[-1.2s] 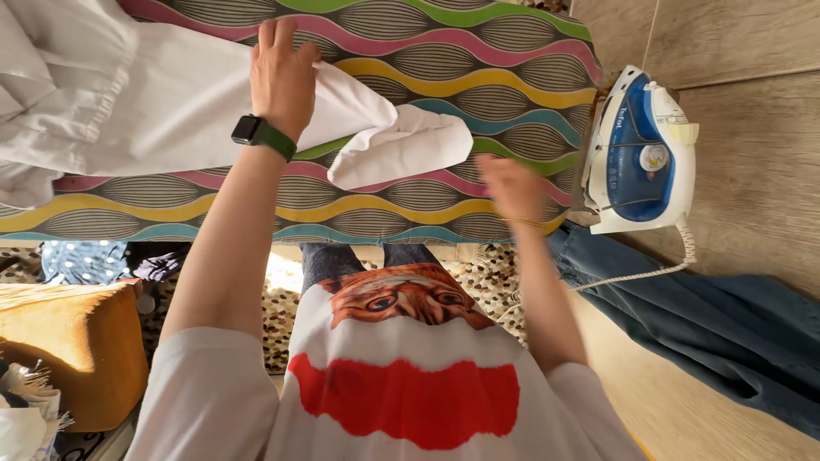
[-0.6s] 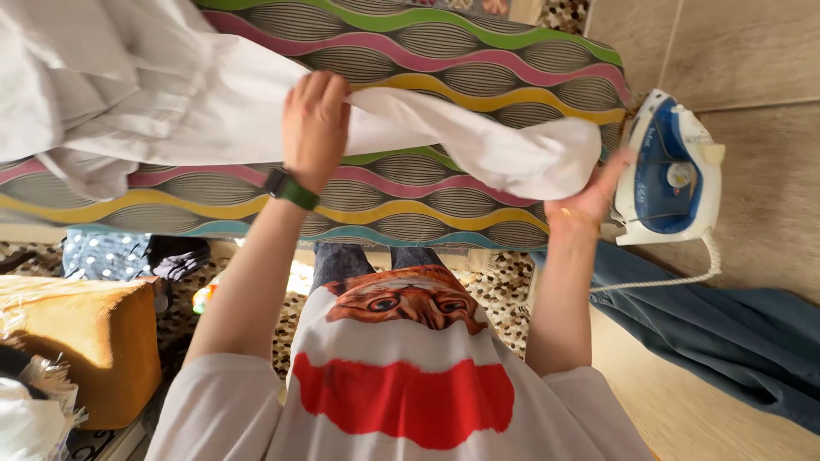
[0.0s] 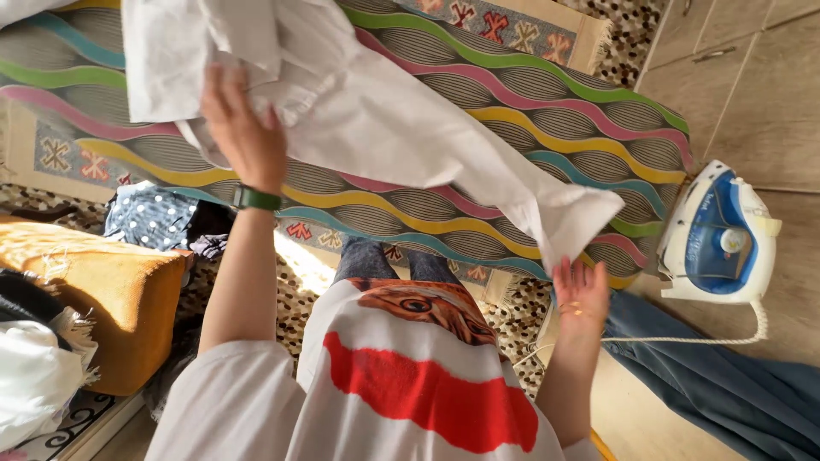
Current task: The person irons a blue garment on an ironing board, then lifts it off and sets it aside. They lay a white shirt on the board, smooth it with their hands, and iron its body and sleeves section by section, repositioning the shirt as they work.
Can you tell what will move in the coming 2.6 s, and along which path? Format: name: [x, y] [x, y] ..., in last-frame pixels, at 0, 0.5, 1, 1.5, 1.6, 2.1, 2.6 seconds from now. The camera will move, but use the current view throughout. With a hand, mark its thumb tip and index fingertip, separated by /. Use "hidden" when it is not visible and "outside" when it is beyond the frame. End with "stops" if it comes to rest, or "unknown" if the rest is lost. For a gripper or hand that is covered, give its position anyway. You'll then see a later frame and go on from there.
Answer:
white long-sleeved shirt: [327, 96] [267, 73] [236, 46] [263, 25] [246, 20] [413, 208] [588, 261]
left hand: [272, 107]/[236, 67] [6, 15]/outside [170, 83]/[179, 54] [169, 60]/[175, 50] [166, 58]/[176, 53] [451, 150]/[482, 111] [567, 81]/[612, 39]
right hand: [602, 265]/[585, 264] [418, 205]/[428, 189] [310, 240]/[318, 215] [339, 270]/[349, 246] [342, 272]/[352, 247] [367, 284]/[399, 233] [617, 333]/[628, 318]

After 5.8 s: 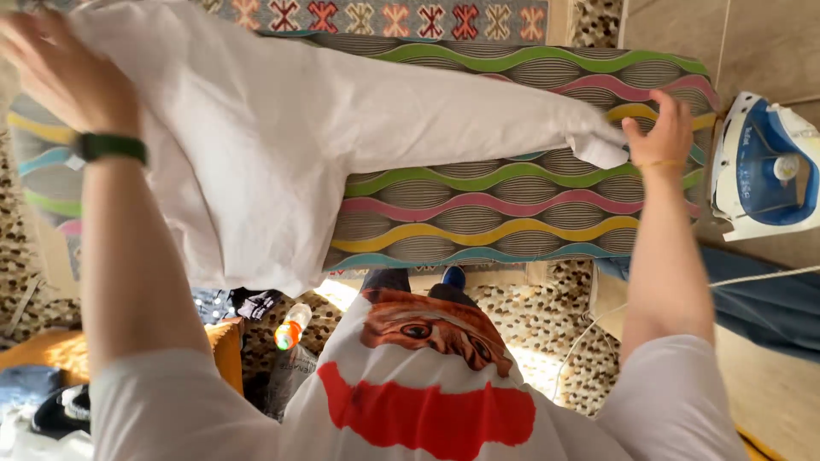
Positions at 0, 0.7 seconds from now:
white long-sleeved shirt: [275, 134] [320, 131]
left hand: [56, 39]/[41, 12] [353, 183]/[355, 156]
right hand: [632, 120]/[655, 97] [626, 150]/[637, 144]

